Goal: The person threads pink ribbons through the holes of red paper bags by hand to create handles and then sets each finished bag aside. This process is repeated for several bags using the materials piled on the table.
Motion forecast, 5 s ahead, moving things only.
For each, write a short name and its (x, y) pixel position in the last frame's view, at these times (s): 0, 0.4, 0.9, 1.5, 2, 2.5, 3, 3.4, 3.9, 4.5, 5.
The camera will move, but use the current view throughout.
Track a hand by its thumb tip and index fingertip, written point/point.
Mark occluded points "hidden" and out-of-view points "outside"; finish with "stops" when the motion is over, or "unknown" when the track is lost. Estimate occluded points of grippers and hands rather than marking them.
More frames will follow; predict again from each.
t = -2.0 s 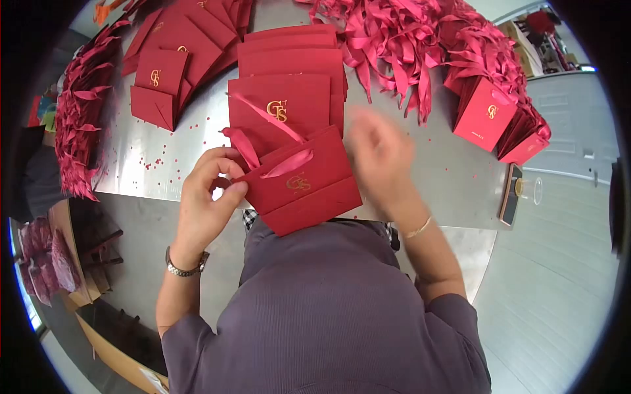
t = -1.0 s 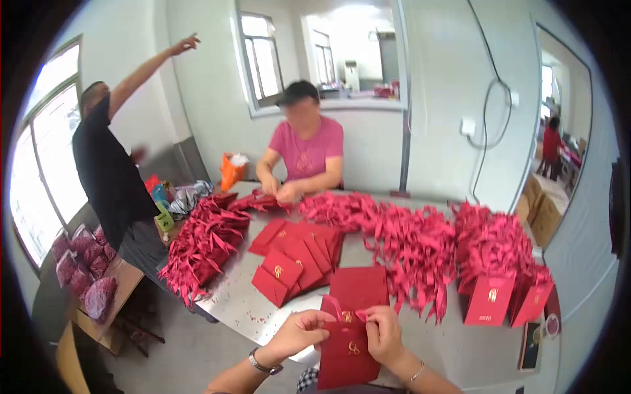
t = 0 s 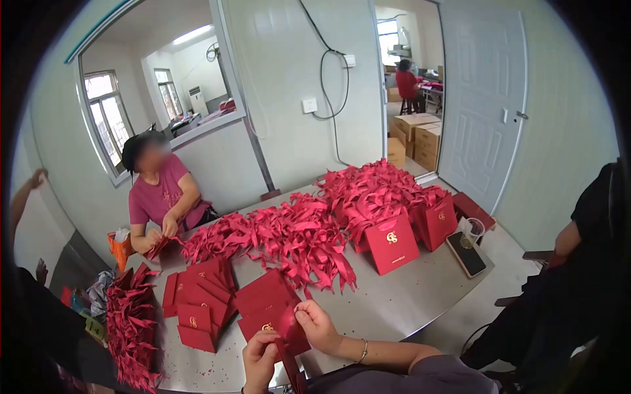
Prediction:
pink satin ribbon: hidden (311, 292) (315, 307) (308, 309) (295, 309) (290, 313) (290, 314) (291, 316) (288, 315) (288, 314) (282, 317)
left hand: (276, 345)/(276, 340) (270, 348)/(261, 345) (278, 334)/(271, 332) (283, 344)/(278, 342) (279, 343)/(280, 341) (276, 346)/(278, 341) stops
right hand: (296, 315)/(294, 312) (312, 301)/(309, 301) (298, 345)/(298, 341) (299, 345)/(300, 342) (302, 328)/(303, 325) (285, 340)/(284, 337) (284, 342)/(287, 342) (286, 344)/(285, 341) (281, 341)/(281, 339) (283, 338)/(286, 338) (279, 341)/(282, 342)

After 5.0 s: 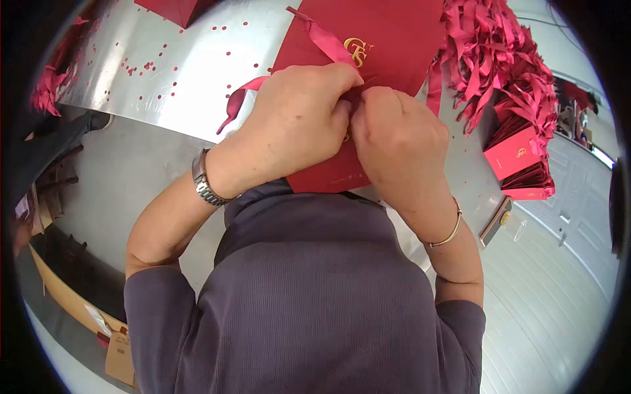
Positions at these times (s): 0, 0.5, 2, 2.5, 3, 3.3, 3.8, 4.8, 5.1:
red paper bag with gold logo: (333, 153) (333, 143) (342, 143) (355, 155) (351, 153) (346, 159) (313, 159) (296, 161) (306, 158)
pink satin ribbon: (434, 89) (433, 90) (387, 115) (414, 143) (431, 147) (437, 155) (383, 127) (365, 111) (313, 142)
left hand: (336, 104)/(348, 84) (336, 102)/(344, 84) (293, 112)/(306, 87) (305, 116)/(323, 94) (305, 112)/(316, 93) (301, 124)/(307, 106) (288, 121)/(292, 114) (282, 119)/(284, 107) (279, 120)/(283, 102)
right hand: (365, 106)/(375, 117) (370, 104)/(377, 107) (372, 130)/(386, 91) (448, 193)/(451, 178) (485, 206)/(490, 198) (489, 180)/(492, 163) (326, 143)/(324, 102) (303, 124)/(308, 126) (301, 111)/(307, 109)

